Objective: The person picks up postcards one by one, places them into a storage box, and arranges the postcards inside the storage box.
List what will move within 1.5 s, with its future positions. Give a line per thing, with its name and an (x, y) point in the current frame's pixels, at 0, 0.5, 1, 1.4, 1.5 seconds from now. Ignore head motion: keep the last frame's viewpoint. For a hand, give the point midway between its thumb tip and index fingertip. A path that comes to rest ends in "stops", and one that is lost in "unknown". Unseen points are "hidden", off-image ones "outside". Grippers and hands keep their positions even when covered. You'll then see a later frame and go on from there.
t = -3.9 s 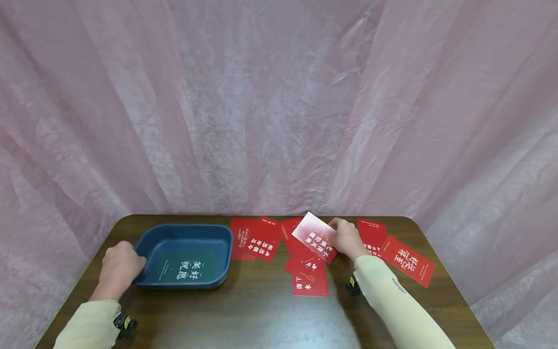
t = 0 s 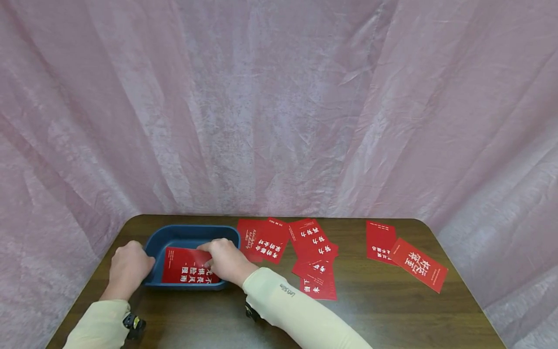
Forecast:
right hand: (198, 257) (199, 259) (200, 257) (217, 234) (228, 225)

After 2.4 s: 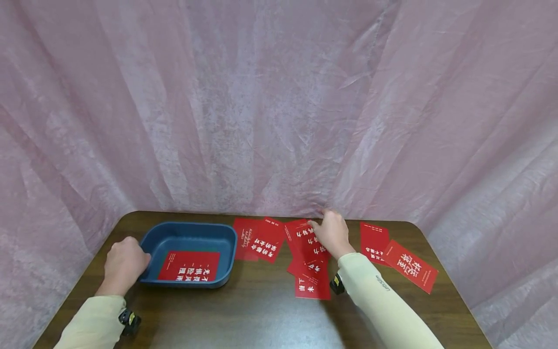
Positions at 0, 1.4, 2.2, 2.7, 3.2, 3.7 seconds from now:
red postcard reading 努力 努力 再努力: (308, 242) (320, 244) (322, 244) (323, 241) (321, 237) (308, 230)
right hand: (311, 216) (321, 243) (324, 250) (327, 240) (327, 233) (313, 227)

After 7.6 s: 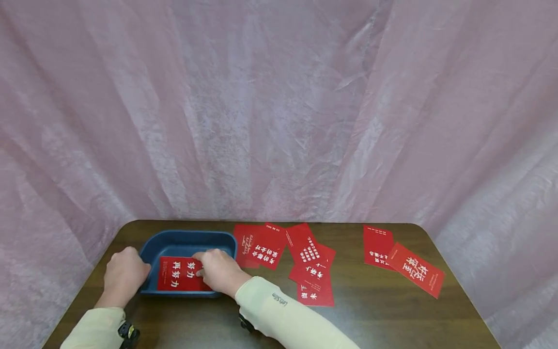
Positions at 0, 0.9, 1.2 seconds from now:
right hand: (191, 266) (193, 258) (210, 243)

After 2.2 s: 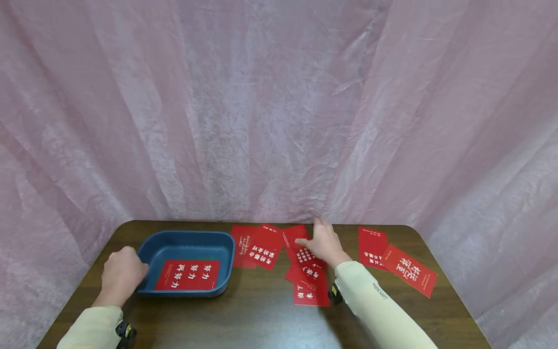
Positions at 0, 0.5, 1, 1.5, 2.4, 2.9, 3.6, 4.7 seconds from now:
red postcard with four small text lines: (300, 247) (300, 247) (307, 246) (311, 247) (311, 245) (310, 244) (313, 243) (297, 230)
right hand: (302, 227) (302, 246) (308, 250) (313, 249) (316, 248) (315, 246) (318, 237) (304, 219)

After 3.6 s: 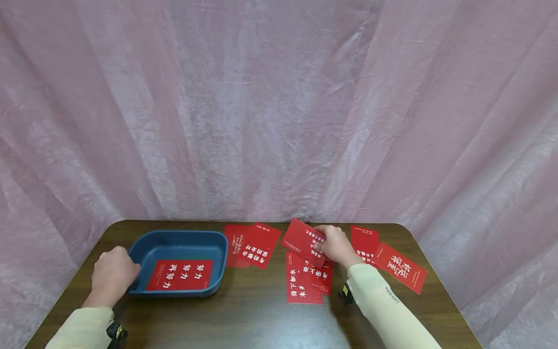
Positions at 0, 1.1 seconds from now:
red postcard with four small text lines: (306, 241) (291, 229)
right hand: (312, 236) (297, 218)

